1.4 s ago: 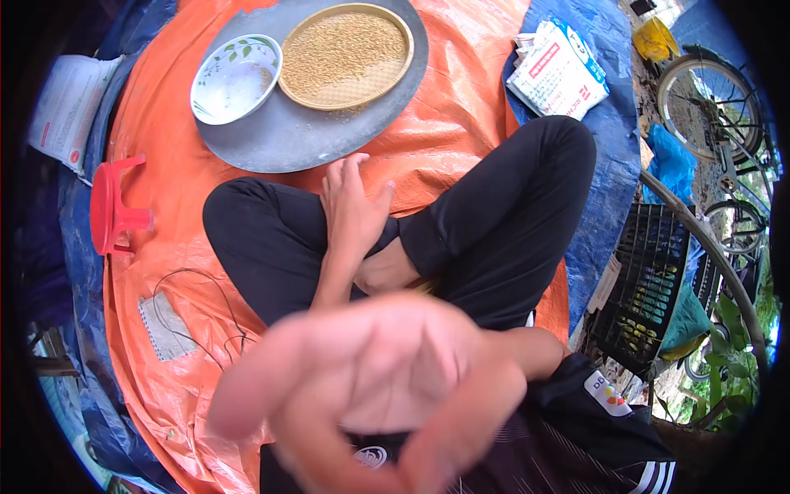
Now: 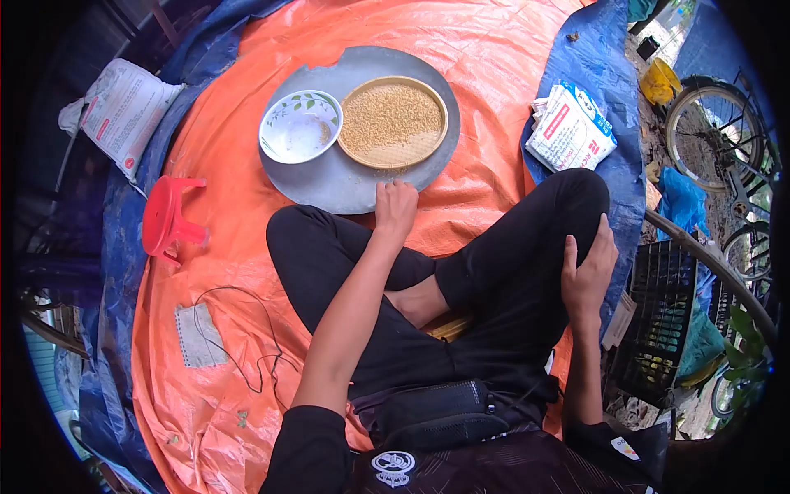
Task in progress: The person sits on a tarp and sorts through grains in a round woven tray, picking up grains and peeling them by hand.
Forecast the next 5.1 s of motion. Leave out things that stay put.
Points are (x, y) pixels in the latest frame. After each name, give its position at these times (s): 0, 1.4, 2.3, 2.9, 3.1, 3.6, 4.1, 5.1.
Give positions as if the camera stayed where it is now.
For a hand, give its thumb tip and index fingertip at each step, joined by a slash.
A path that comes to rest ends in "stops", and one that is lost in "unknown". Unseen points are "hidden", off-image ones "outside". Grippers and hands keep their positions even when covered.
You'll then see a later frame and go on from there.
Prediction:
round woven tray of grains: (391, 122) (391, 122) (391, 122) (391, 122) (391, 122) (397, 130) (397, 156) (398, 177)
left hand: (405, 196)/(403, 197) (404, 228)/(395, 221) (398, 208)/(393, 204) (359, 169)/(358, 172) (365, 171)/(360, 171) (410, 192)/(396, 187) (416, 215)/(398, 212) (372, 197)/(374, 195)
right hand: (571, 239)/(606, 215) (442, 184)/(451, 154) (427, 201)/(429, 183) (422, 200)/(425, 186) stops

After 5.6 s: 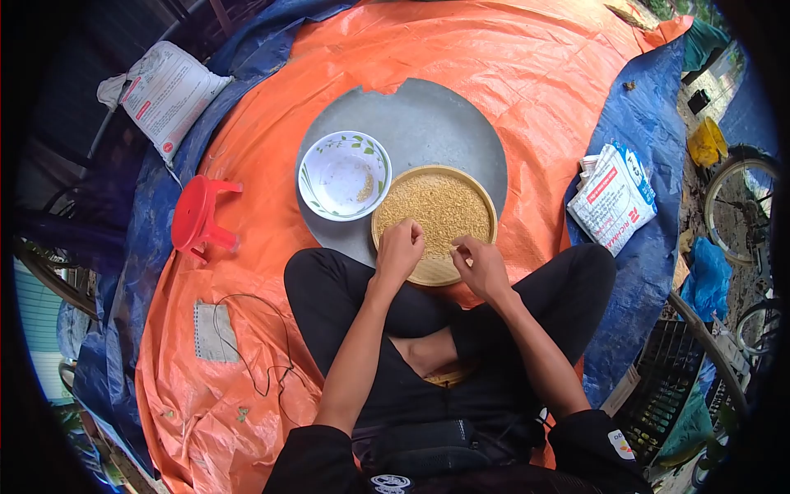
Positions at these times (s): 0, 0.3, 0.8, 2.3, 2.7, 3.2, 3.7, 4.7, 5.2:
left hand: (421, 236)/(417, 233) (431, 250)/(422, 240) (433, 249)/(427, 236) (436, 259)/(436, 250) (435, 259)/(438, 251) (436, 259)/(438, 248) (438, 261)/(439, 248) (439, 258)/(443, 247) (441, 255)/(444, 243)
right hand: (453, 252)/(454, 244) (440, 249)/(439, 245) (441, 251)/(441, 248) (439, 257)/(440, 257) (438, 257)/(440, 257) (439, 257)/(441, 257) (440, 258)/(440, 262) (441, 252)/(439, 260) (441, 252)/(438, 259)

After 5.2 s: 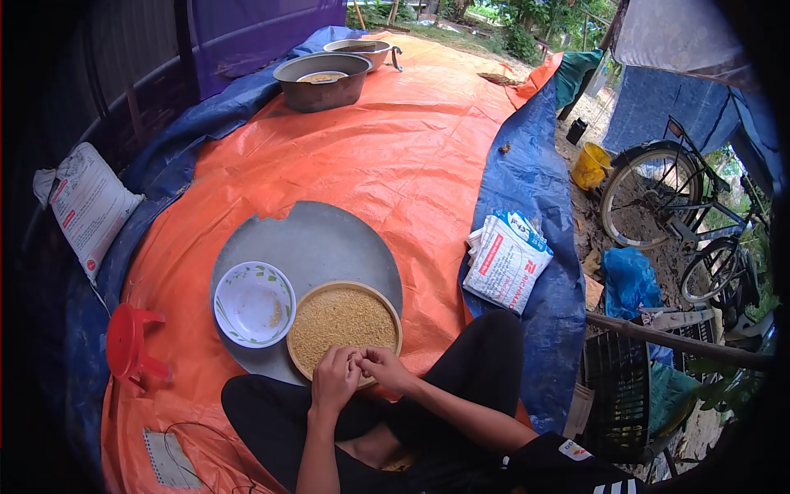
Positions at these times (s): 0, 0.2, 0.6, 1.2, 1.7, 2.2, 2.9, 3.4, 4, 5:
left hand: (354, 362)/(354, 352) (354, 363)/(354, 355) (353, 363)/(350, 352) (354, 364)/(352, 352) (357, 366)/(356, 354) (354, 366)/(353, 353) (358, 370)/(358, 359) (360, 367)/(358, 354) (325, 355)/(319, 343) (341, 339)/(340, 328)
right hand: (354, 359)/(354, 365) (354, 360)/(354, 366) (354, 360)/(354, 365) (356, 363)/(360, 366) (357, 362)/(361, 365) (356, 362)/(356, 365) (359, 362)/(358, 366) (365, 362)/(361, 368) (364, 360)/(365, 370) (324, 386)/(319, 382)

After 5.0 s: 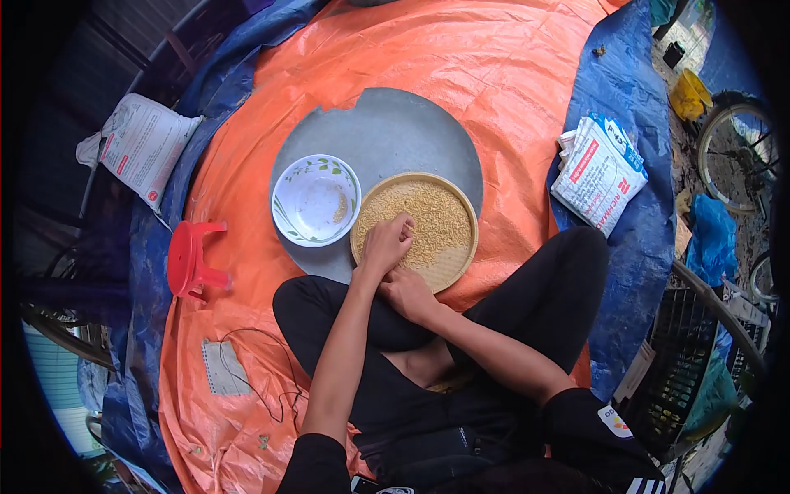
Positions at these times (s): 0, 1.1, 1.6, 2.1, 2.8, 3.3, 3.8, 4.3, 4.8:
left hand: (409, 238)/(409, 225) (414, 235)/(421, 226) (415, 236)/(419, 223) (411, 235)/(404, 217) (333, 207)/(321, 202) (402, 245)/(402, 233) (406, 244)/(407, 237) (409, 257)/(420, 239) (415, 257)/(420, 248)
right hand: (384, 291)/(379, 285) (388, 291)/(386, 285) (385, 290)/(383, 284) (385, 289)/(382, 285) (398, 308)/(403, 298) (447, 256)/(453, 251) (433, 259)/(439, 255) (429, 265)/(431, 260) (426, 255)/(421, 259)

